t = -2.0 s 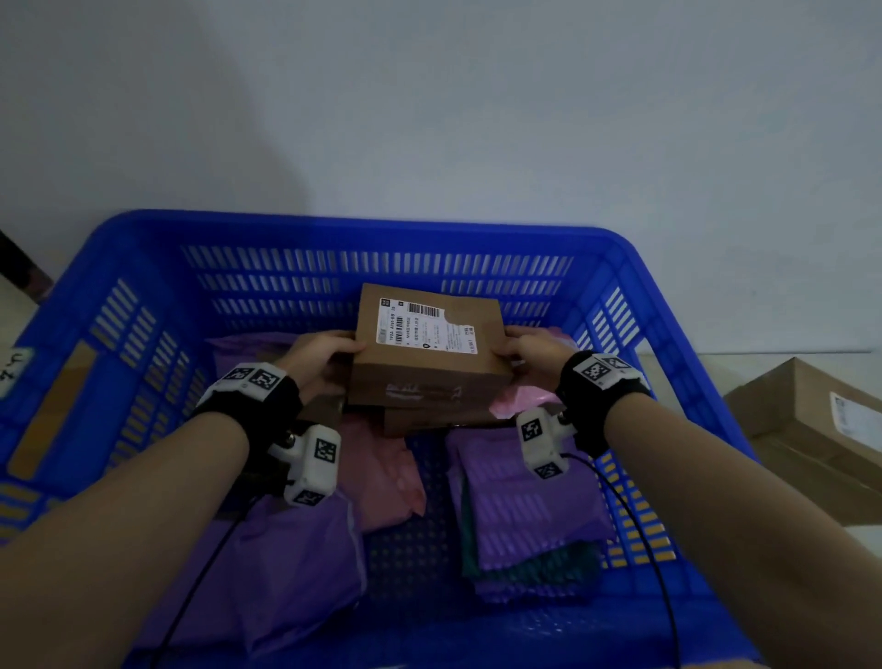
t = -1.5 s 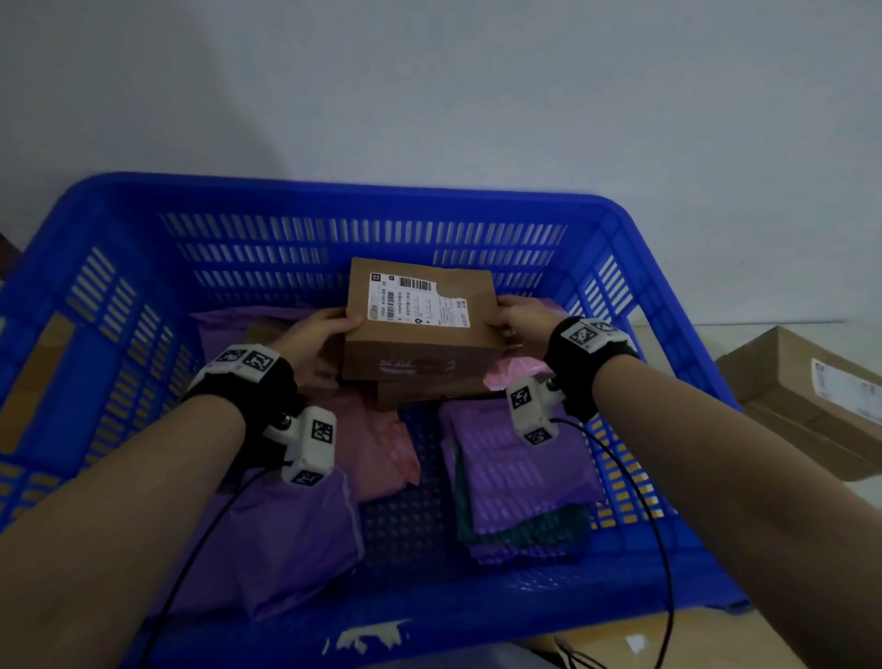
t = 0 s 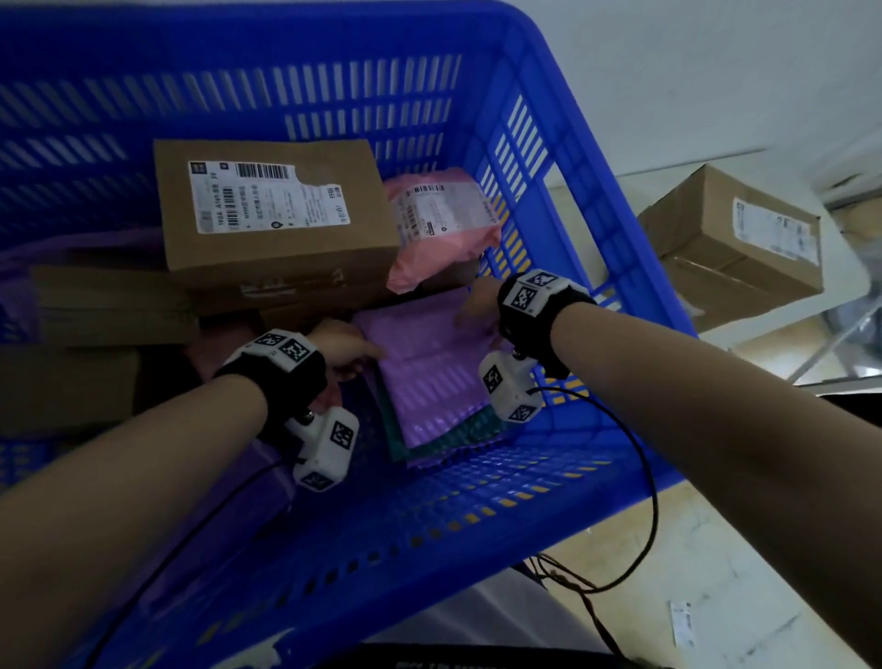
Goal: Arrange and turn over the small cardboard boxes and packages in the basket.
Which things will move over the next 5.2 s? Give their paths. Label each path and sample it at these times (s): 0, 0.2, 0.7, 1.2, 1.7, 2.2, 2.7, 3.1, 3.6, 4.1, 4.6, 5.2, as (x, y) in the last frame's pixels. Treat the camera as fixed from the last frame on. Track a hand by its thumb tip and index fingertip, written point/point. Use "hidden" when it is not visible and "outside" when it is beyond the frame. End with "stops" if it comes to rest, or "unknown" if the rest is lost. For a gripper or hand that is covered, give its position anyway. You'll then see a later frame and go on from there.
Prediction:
purple mailer with 20元 label: (434, 361) (434, 372) (388, 395) (351, 343) (315, 281) (280, 205) (282, 195) stops
teal mailer: (455, 439) (455, 439) (455, 439) (455, 439) (455, 439) (455, 439) (455, 439) (455, 439) (455, 439) (424, 406) (382, 420) (420, 398)
left hand: (385, 358)/(370, 354) (379, 368)/(370, 360) (317, 363)/(323, 364) (182, 404)/(227, 354) (149, 307)/(161, 244) (166, 254)/(192, 200) (128, 177)/(135, 135) (323, 338)/(342, 343) (357, 376)/(357, 366) (360, 370)/(360, 355) (307, 353)/(309, 390) (368, 381)/(376, 412)
right hand: (454, 328)/(457, 312) (464, 324)/(474, 323) (443, 280)/(458, 313) (463, 246)/(451, 292) (433, 288)/(418, 244) (370, 221)/(381, 201) (415, 215)/(404, 214) (459, 304)/(465, 306) unknown

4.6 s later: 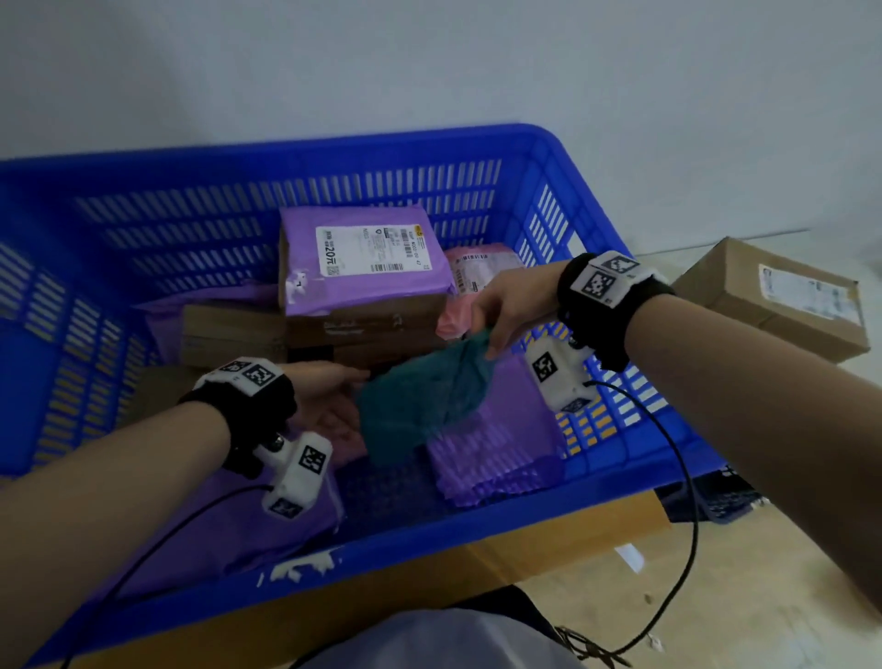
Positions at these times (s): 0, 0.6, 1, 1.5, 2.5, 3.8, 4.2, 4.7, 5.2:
teal mailer: (425, 396) (453, 382) (442, 381) (387, 410) (396, 452) stops
flat purple mailer with barcode label: (496, 435) (496, 435) (496, 435) (496, 435) (496, 435) (492, 407) (488, 399) (462, 410) (392, 360)
left hand: (368, 379)/(367, 408) (415, 403)/(421, 430) (386, 411)/(395, 401) (330, 431)/(339, 435) (354, 398)/(347, 400) (441, 393)/(436, 385) (438, 376)/(435, 358) (399, 329)/(417, 328) (356, 236)/(363, 230)
right hand: (492, 358)/(483, 340) (510, 355)/(502, 340) (514, 337)/(476, 324) (435, 361)/(433, 353) (465, 373)/(462, 366) (478, 390)/(475, 369) (487, 352)/(483, 338) (502, 320)/(487, 323) (439, 320)/(429, 306)

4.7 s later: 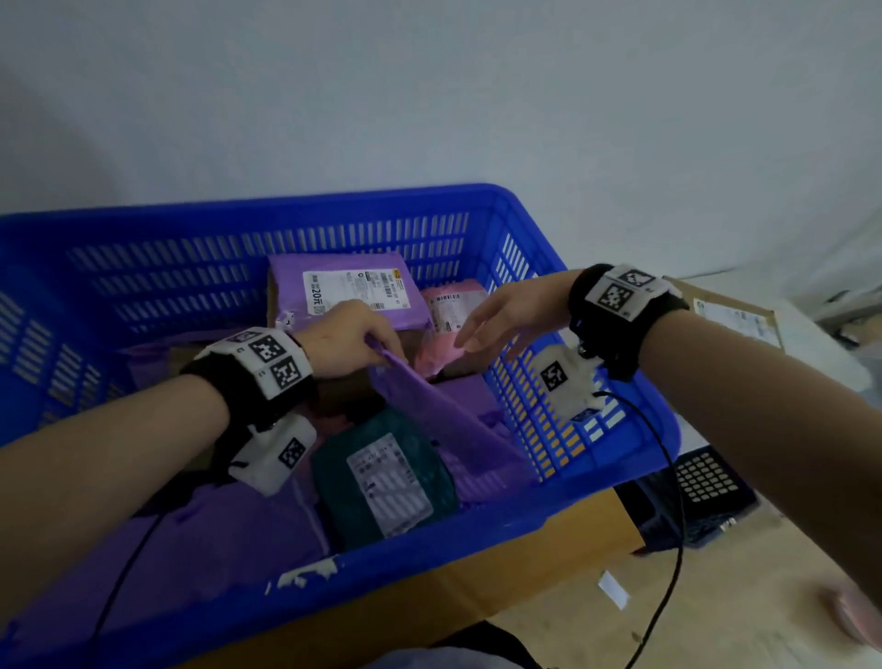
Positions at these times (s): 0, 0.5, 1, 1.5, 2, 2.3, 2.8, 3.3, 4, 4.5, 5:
flat purple mailer with barcode label: (448, 418) (404, 358) (331, 302) (356, 271) (345, 233) (337, 232) (380, 421) (388, 460) (372, 476) stops
small narrow purple mailer: (471, 396) (471, 396) (471, 396) (471, 396) (471, 396) (471, 396) (471, 396) (471, 396) (428, 294) (417, 291) (421, 273)
left hand: (383, 360)/(400, 359) (349, 276)/(359, 270) (264, 228)/(273, 215) (326, 199)/(322, 189) (307, 253)/(308, 243) (297, 279)/(297, 243) (334, 470)/(342, 450) (344, 486)/(334, 502) (417, 441)/(430, 422) (377, 479)/(390, 459) (394, 418)/(401, 405)
right hand: (476, 349)/(463, 352) (421, 349)/(411, 339) (410, 292)/(399, 273) (356, 225)/(345, 203) (369, 199)/(384, 104) (405, 257)/(423, 180) (440, 409)/(449, 397) (431, 455)/(431, 454) (454, 412)/(444, 374) (450, 387)/(442, 381) (459, 423)/(445, 382)

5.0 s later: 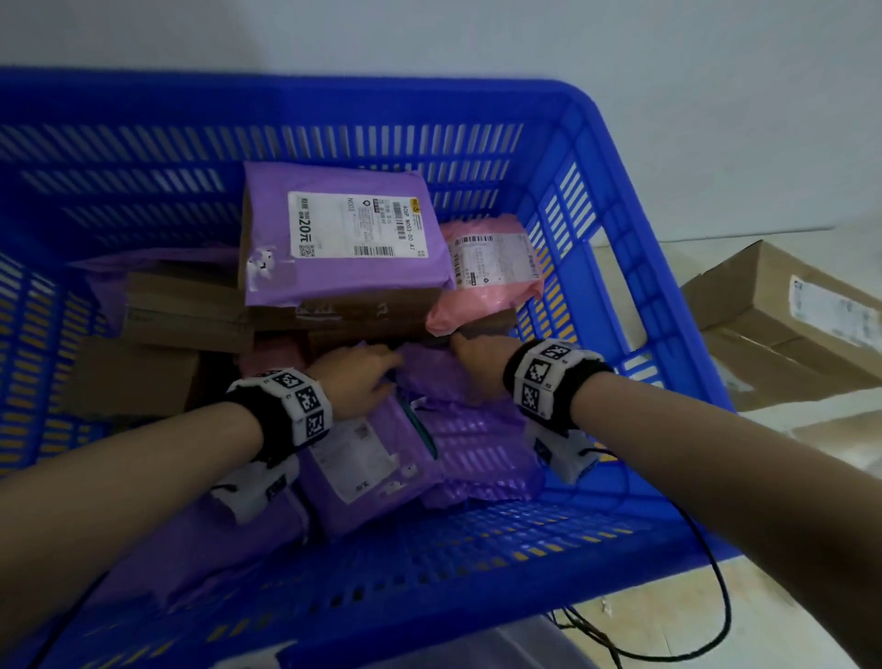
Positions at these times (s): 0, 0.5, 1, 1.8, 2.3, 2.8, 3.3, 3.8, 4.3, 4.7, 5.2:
small narrow purple mailer: (434, 372) (465, 404) (450, 392) (375, 145) (366, 236) (463, 342) (443, 365) (457, 369) stops
left hand: (395, 385)/(406, 368) (402, 405)/(435, 340) (419, 414)/(443, 314) (398, 195)/(385, 117) (359, 266)/(373, 200) (338, 409)/(333, 395) (384, 393)/(389, 402) (410, 401)/(407, 401) (395, 426)/(405, 411) (414, 447)/(419, 434) (412, 461)/(417, 456)
right hand: (471, 398)/(461, 345) (485, 359)/(476, 354) (487, 305)/(454, 302) outside/(426, 43) (455, 190)/(452, 128) (543, 323)/(538, 301) (507, 356)/(517, 357) (474, 367)/(506, 359) (473, 365)/(470, 338) (476, 446)/(449, 409) (492, 441)/(480, 430)

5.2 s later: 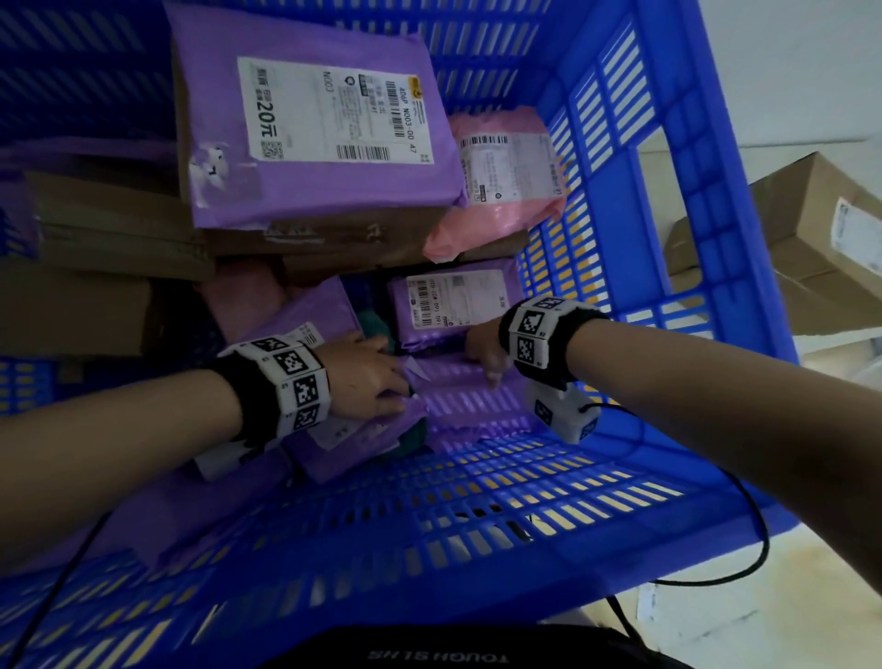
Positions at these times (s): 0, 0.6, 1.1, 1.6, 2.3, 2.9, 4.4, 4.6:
flat purple mailer with barcode label: (345, 421) (345, 421) (345, 421) (345, 421) (345, 421) (345, 421) (345, 421) (327, 384)
crumpled purple mailer: (469, 397) (470, 409) (482, 341) (502, 155) outside (463, 2) (478, 400) (478, 400)
left hand: (410, 402)/(413, 394) (393, 411)/(409, 394) (397, 345)/(405, 311) (257, 81)/(298, 45) outside outside (389, 372)/(392, 364) (324, 334)/(332, 312)
right hand: (493, 377)/(480, 365) (473, 407)/(489, 380) (491, 310)/(510, 295) (551, 121)/(544, 100) (464, 25)/outside outside (489, 355)/(502, 333) (449, 379)/(413, 348)

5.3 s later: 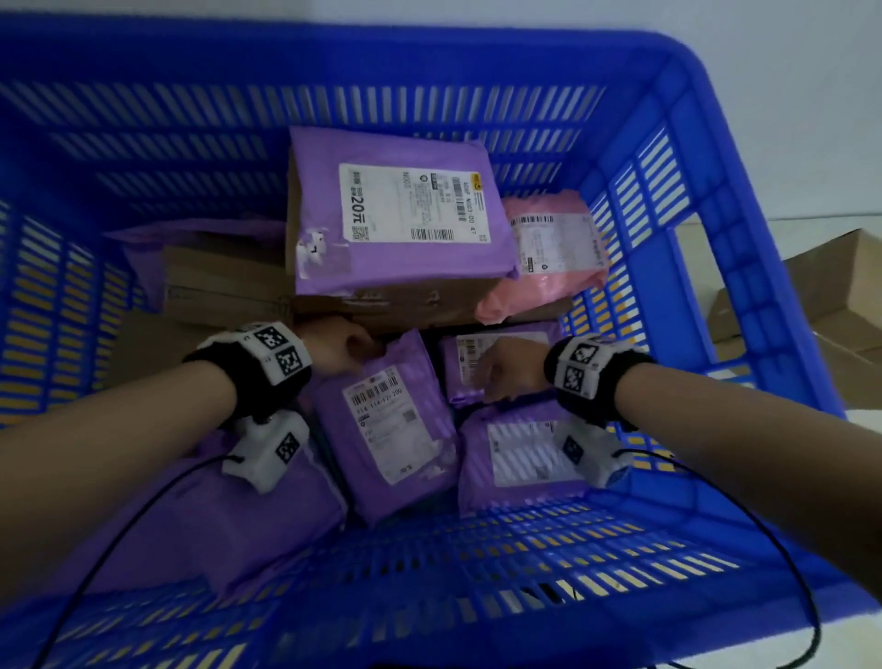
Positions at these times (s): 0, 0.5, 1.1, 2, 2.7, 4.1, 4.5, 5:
purple mailer with 20元 label: (401, 211) (401, 211) (431, 239) (514, 411) (532, 427) (518, 375) stops
plain pink mailer: (315, 352) (315, 352) (315, 352) (315, 352) (315, 352) (306, 354) (294, 363) (276, 371)
left hand: (364, 365)/(371, 345) (239, 240)/(247, 249) (345, 249)/(322, 208) (470, 395)/(474, 373) (469, 413)/(470, 409) (286, 375)/(297, 375) (282, 351)/(280, 366) (263, 365)/(256, 358)
right hand: (487, 399)/(484, 391) (501, 206)/(504, 214) (508, 247)/(515, 236) (563, 348)/(533, 319) (526, 398)/(505, 368) (322, 373)/(328, 362) (285, 396)/(312, 331) (279, 401)/(295, 349)

